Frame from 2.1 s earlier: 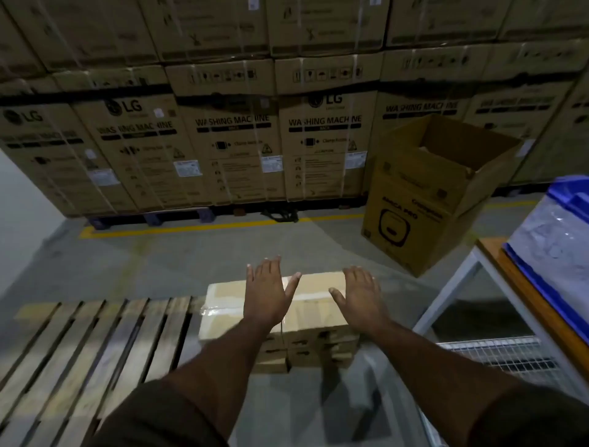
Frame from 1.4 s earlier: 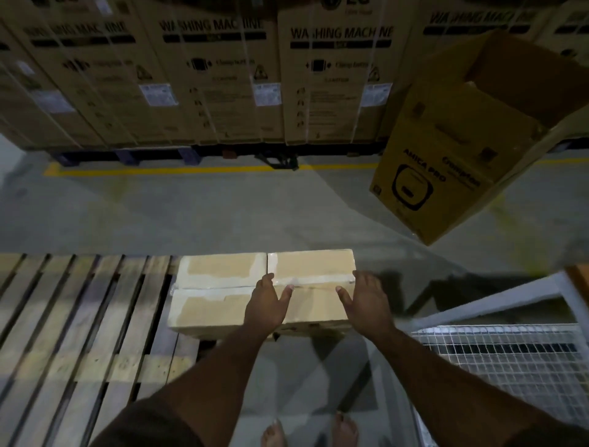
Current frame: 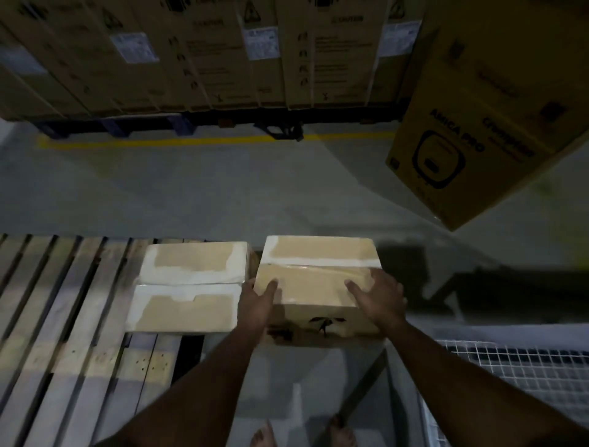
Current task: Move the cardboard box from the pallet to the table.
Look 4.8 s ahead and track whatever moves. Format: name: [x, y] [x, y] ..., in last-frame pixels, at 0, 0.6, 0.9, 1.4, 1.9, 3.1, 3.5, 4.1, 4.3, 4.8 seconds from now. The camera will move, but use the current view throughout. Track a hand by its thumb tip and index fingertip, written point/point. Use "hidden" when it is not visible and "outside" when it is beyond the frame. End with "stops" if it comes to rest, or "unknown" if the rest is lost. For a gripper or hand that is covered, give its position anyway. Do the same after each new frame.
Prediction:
cardboard box with a torn hole: [320, 288] [335, 267] [334, 329] hidden hidden hidden hidden hidden hidden hidden
left hand: [275, 278]/[262, 280] [231, 236]/[218, 232] [105, 261]/[127, 236] unknown
right hand: [347, 280]/[369, 271] [424, 241]/[451, 236] outside unknown

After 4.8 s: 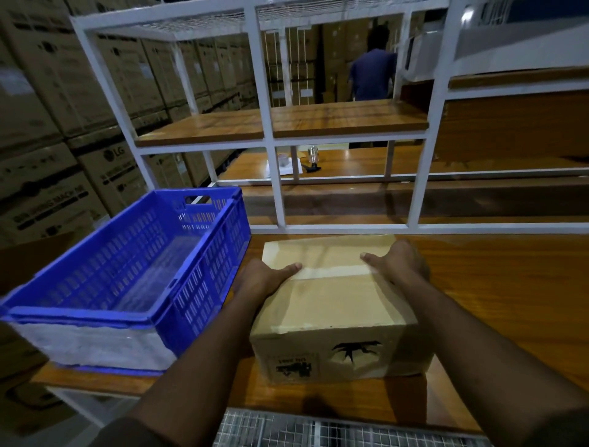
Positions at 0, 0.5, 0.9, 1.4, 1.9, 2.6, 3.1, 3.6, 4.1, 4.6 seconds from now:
cardboard box with a torn hole: [338, 309] [337, 303] [333, 271] [334, 275] [334, 277] [336, 255] [344, 291] [339, 290] [340, 293] [342, 322]
left hand: [299, 263]/[263, 268] [296, 254]/[263, 255] [268, 215]/[252, 230] [277, 236]/[257, 232] [292, 234]/[263, 235] [292, 254]/[257, 232] [298, 273]/[263, 258] [307, 271]/[277, 262] [306, 275]/[273, 255] [299, 269]/[265, 272]
right hand: [363, 254]/[390, 255] [369, 247]/[391, 250] [401, 205]/[420, 218] [387, 223]/[407, 221] [360, 229]/[396, 221] [383, 225]/[417, 220] [392, 263]/[424, 258] [367, 270]/[395, 270] [367, 274]/[390, 270] [367, 268]/[402, 268]

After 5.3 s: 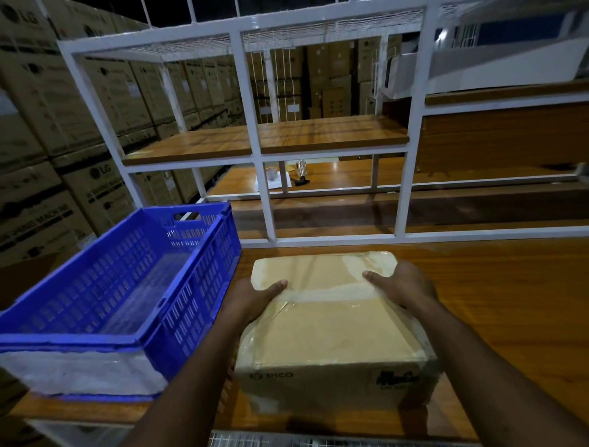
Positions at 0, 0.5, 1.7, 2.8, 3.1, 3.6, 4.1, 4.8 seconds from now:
cardboard box with a torn hole: [335, 330] [328, 297] [324, 298] [319, 277] [320, 280] [314, 274] [316, 276] [307, 236]
left hand: [285, 279]/[256, 275] [256, 231]/[251, 252] [277, 261]/[264, 265] [238, 235]/[242, 220] [292, 256]/[272, 220] [292, 253]/[278, 225] [291, 274]/[242, 228] [274, 290]/[257, 269]
right hand: [364, 272]/[388, 275] [393, 219]/[410, 235] [379, 237]/[387, 254] [260, 263]/[257, 212] [287, 262]/[302, 209] [323, 249]/[333, 214] [338, 261]/[374, 203] [344, 287]/[360, 247]

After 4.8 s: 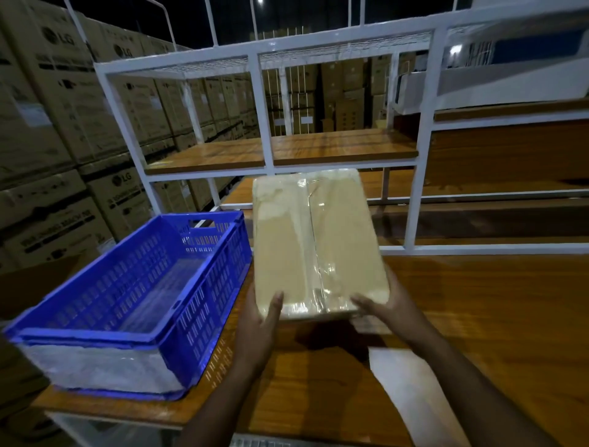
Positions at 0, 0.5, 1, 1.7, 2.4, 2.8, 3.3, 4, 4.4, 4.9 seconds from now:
cardboard box with a torn hole: [315, 245] [324, 273] [319, 272] [315, 289] [335, 289] [331, 297] [330, 297] [260, 158] [141, 161] [151, 211]
left hand: [282, 295]/[267, 275] [292, 269]/[255, 225] [285, 267]/[252, 229] [233, 226]/[241, 245] [261, 253]/[266, 248] [260, 250]/[270, 265] [266, 255]/[263, 257] [187, 147]/[172, 143] [83, 154]/[69, 150] [117, 194]/[120, 206]
right hand: [350, 295]/[366, 257] [355, 265]/[377, 214] [347, 260]/[372, 212] [383, 201]/[359, 211] [393, 218]/[403, 222] [383, 224]/[363, 230] [394, 254]/[372, 255] [354, 110]/[329, 118] [223, 122]/[214, 127] [185, 153]/[202, 166]

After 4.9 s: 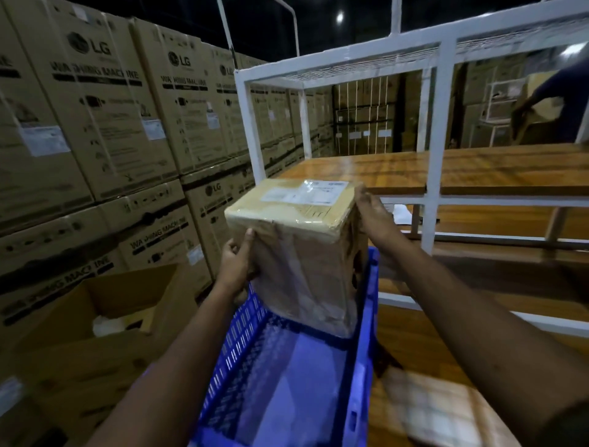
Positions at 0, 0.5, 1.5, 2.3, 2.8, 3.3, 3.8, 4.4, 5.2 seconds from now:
cardboard box with a torn hole: [299, 253] [310, 274] [312, 275] [313, 282] stops
left hand: [255, 225]/[247, 236] [263, 235]/[270, 251] [273, 258]/[254, 252] outside unknown
right hand: [358, 179]/[353, 192] [346, 216]/[351, 220] [306, 252]/[309, 242] outside outside unknown

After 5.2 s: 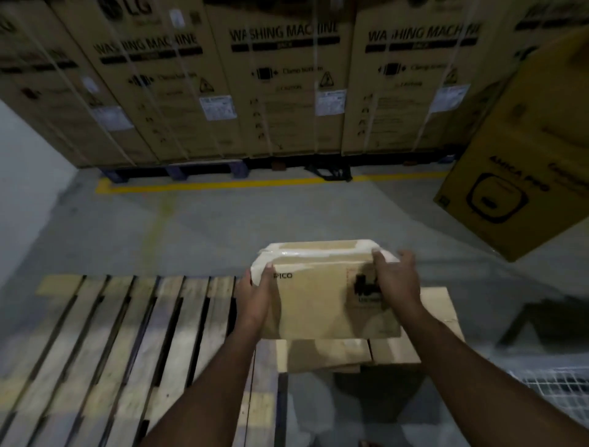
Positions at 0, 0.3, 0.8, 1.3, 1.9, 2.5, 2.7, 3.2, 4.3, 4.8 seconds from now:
white-taped PICO cardboard box: [327, 290] [353, 261] hidden hidden hidden hidden hidden hidden hidden hidden
left hand: [270, 261]/[265, 263] [269, 206]/[265, 211] outside/[522, 144] unknown
right hand: [377, 250]/[393, 252] [466, 198]/[467, 208] unknown

